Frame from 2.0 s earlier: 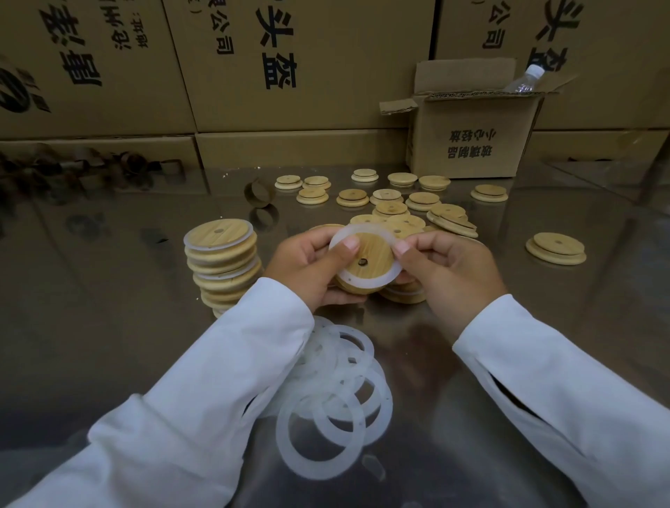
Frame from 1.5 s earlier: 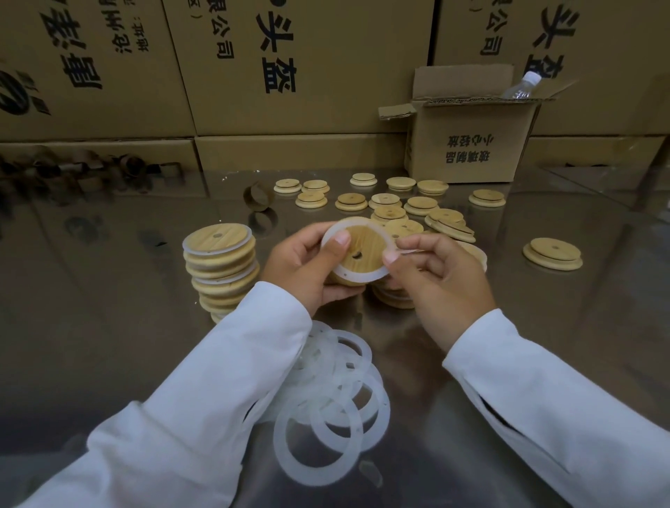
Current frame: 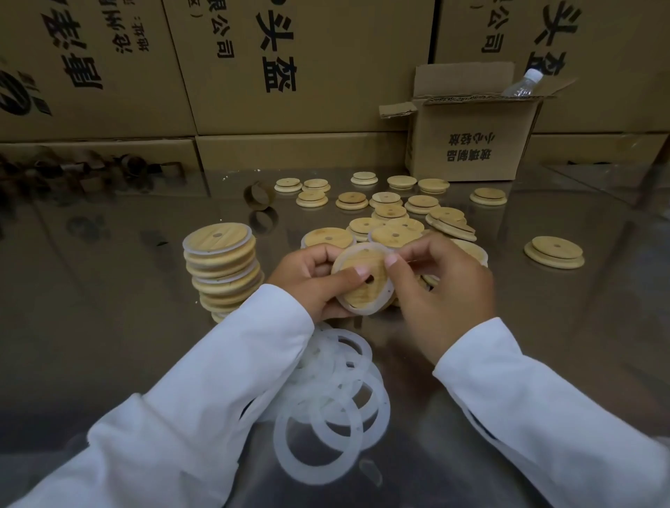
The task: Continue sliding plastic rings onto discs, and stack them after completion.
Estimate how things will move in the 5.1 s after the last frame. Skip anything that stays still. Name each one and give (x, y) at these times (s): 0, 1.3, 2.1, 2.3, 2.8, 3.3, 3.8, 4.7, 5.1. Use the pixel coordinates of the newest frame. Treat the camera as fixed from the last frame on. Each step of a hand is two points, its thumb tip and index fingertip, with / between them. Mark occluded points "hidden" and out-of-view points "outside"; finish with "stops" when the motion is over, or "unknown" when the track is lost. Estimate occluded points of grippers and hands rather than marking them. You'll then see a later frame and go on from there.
round bamboo disc with hole: (364, 279) (348, 279) (337, 265) (339, 267) (346, 268) (359, 271) (357, 265) (346, 251) (314, 203)
translucent white plastic ring: (365, 279) (349, 279) (339, 267) (341, 267) (347, 268) (361, 270) (359, 265) (346, 251) (316, 203)
left hand: (365, 271)/(363, 267) (355, 259)/(357, 258) (334, 245)/(350, 236) (338, 247)/(346, 242) (346, 245)/(351, 240) (359, 251)/(363, 252) (354, 249)/(361, 237) (341, 235)/(347, 227) (317, 202)/(295, 190)
right hand: (387, 249)/(390, 259) (376, 261)/(376, 267) (368, 261)/(368, 266) (367, 262)/(370, 268) (366, 263)/(378, 253) (386, 255)/(387, 260) (386, 254)/(387, 258) (391, 248)/(391, 233) (360, 276)/(363, 258)

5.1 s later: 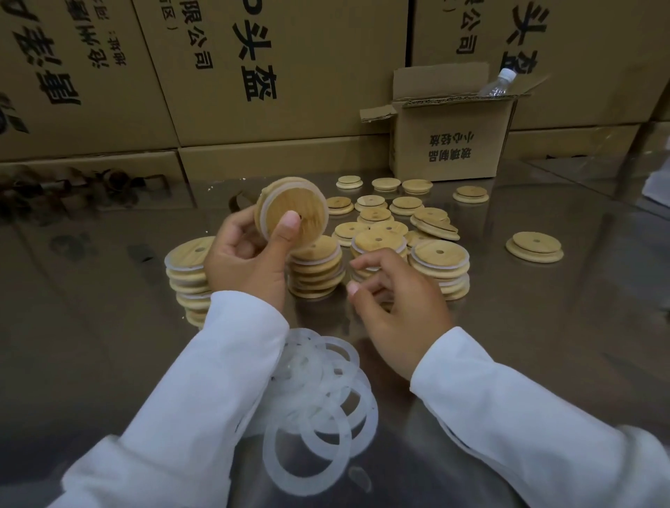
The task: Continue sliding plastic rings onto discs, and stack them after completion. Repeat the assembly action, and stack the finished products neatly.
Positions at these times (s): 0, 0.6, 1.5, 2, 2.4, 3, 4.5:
round bamboo disc with hole: (292, 214) (301, 232) (313, 235) stops
translucent white plastic ring: (294, 214) (301, 232) (313, 235) stops
round bamboo disc with hole: (535, 245) (535, 245) (515, 254) (492, 206) (314, 314) (292, 276) (326, 304)
translucent white plastic ring: hidden hidden hidden hidden hidden (327, 363) (339, 299)
left hand: (296, 212)/(273, 202) (299, 218)/(288, 232) (328, 196)/(327, 174) (322, 262)/(334, 260) (313, 276)/(322, 281) (270, 231)/(290, 248) (329, 292)/(329, 274)
right hand: (344, 283)/(345, 265) (424, 232)/(421, 210) (507, 254)/(529, 248) (472, 221)/(508, 183) (297, 358)/(306, 248) (294, 356)/(305, 338) (357, 275)/(358, 273)

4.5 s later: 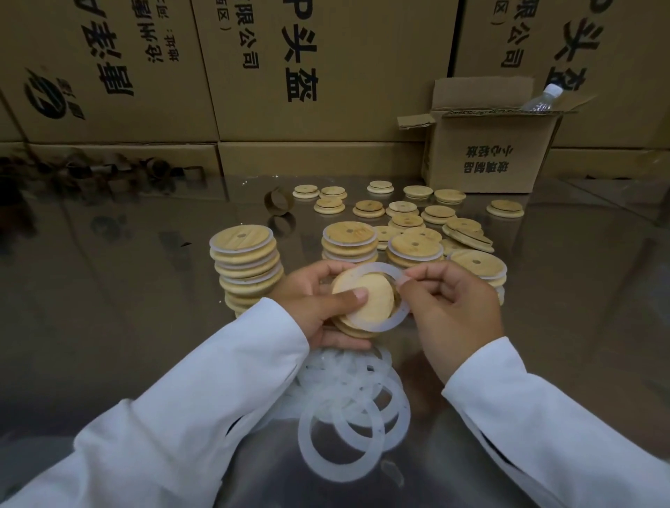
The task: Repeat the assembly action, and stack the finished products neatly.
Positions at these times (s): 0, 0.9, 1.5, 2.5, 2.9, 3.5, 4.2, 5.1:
round bamboo disc with hole: (364, 301) (370, 288) (358, 271) (363, 285) (372, 294) (358, 283) (355, 299) (353, 292)
translucent white plastic ring: (376, 297) (370, 287) (358, 268) (364, 285) (371, 294) (362, 286) (356, 299) (355, 292)
left hand: (366, 290)/(367, 273) (355, 274)/(374, 255) (341, 259)/(354, 240) (354, 278)/(356, 261) (361, 290)/(358, 273) (359, 280)/(354, 262) (361, 284)/(361, 278) (367, 284)/(360, 279)
right hand: (396, 276)/(398, 274) (395, 267)/(396, 276) (379, 276)/(398, 267) (390, 271)/(394, 274) (395, 275)/(396, 281) (391, 269)/(389, 274) (379, 284)/(382, 291) (382, 282)/(383, 286)

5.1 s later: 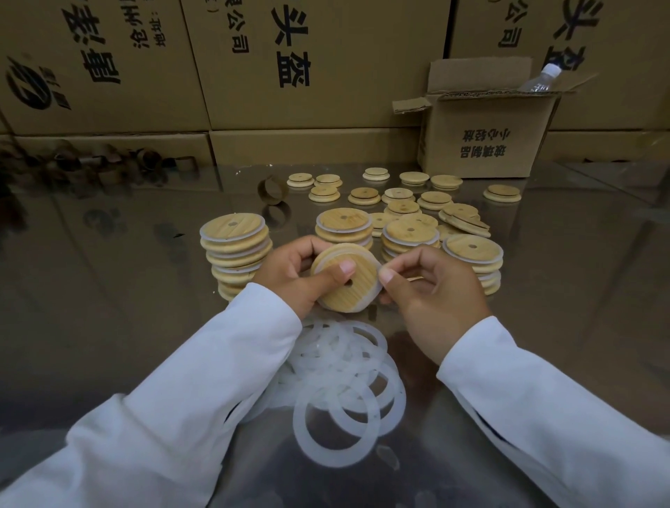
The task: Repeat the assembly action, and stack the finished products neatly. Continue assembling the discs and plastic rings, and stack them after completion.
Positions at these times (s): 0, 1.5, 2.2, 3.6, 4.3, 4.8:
round bamboo disc with hole: (347, 279) (344, 270) (338, 270) (424, 221) (418, 224) (418, 224)
translucent white plastic ring: (350, 279) (346, 273) (340, 273) (424, 220) (418, 223) (418, 223)
left hand: (361, 270)/(354, 265) (345, 257)/(338, 250) (337, 257)/(337, 251) (431, 201)/(414, 200) (364, 262)/(376, 256) (337, 264)/(350, 263)
right hand: (377, 269)/(378, 272) (366, 276)/(368, 281) (361, 276)/(367, 288) (362, 267)/(378, 264) (483, 180)/(498, 172) (448, 220)/(476, 209)

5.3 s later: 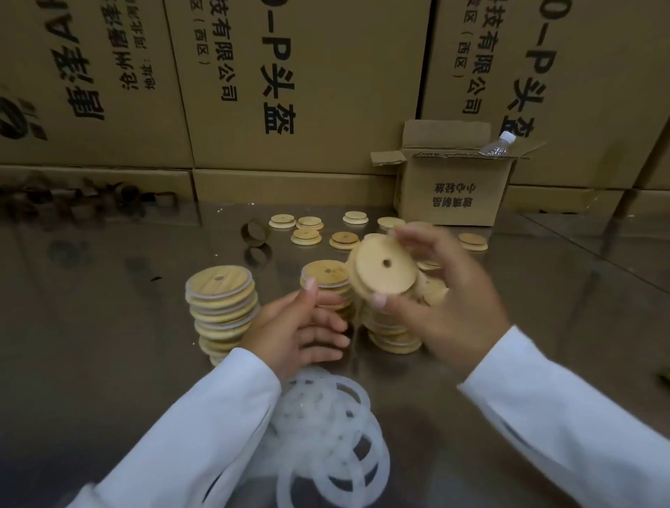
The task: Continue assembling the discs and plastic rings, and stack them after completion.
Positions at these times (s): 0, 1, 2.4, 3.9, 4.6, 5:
round bamboo disc with hole: (385, 268) (322, 322) (343, 341) (334, 328) (327, 322) (320, 306)
translucent white plastic ring: hidden (339, 401) (343, 336) (335, 326) (329, 321) (320, 306)
left hand: (319, 282)/(344, 302) (323, 300)/(329, 309) (338, 315)/(354, 311) (329, 316)/(330, 309) (318, 311)/(323, 306) (308, 303)/(315, 298)
right hand: (368, 299)/(389, 228) (304, 385)/(307, 376) (363, 314)/(362, 318) (358, 317)/(357, 319) (356, 319)/(353, 322) (351, 326)/(354, 328)

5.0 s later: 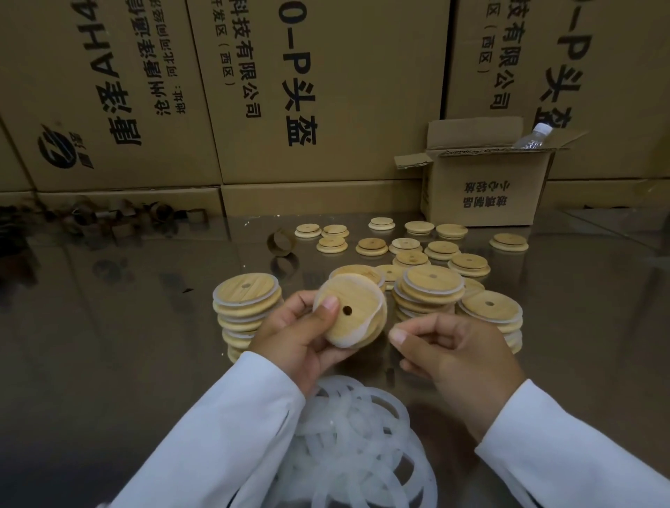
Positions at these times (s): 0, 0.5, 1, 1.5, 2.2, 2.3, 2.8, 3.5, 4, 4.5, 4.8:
round bamboo disc with hole: (351, 311) (363, 321) (369, 342) (362, 346) (356, 342) (356, 339) (352, 337) (351, 338) (355, 338) (358, 342) (353, 330)
translucent white plastic ring: (351, 311) (364, 321) (372, 342) (364, 346) (358, 343) (358, 340) (357, 338) (358, 338) (360, 338) (360, 341) (354, 330)
left hand: (338, 308)/(345, 303) (357, 325)/(358, 309) (364, 331)/(368, 323) (354, 318)/(364, 325) (353, 308)/(360, 324) (362, 308)/(360, 319) (341, 296)/(355, 309) (343, 297)/(358, 310) (367, 300)/(369, 317) (350, 301)/(364, 315) (342, 289)/(354, 301)
right hand: (385, 332)/(389, 333) (387, 318)/(392, 319) (397, 323)/(394, 332) (389, 332)/(388, 338) (384, 329)/(383, 335) (383, 326)/(384, 331) (382, 330)/(383, 335) (384, 328)/(388, 339) (386, 331)/(385, 341) (385, 330)/(386, 334) (376, 333)/(385, 329)

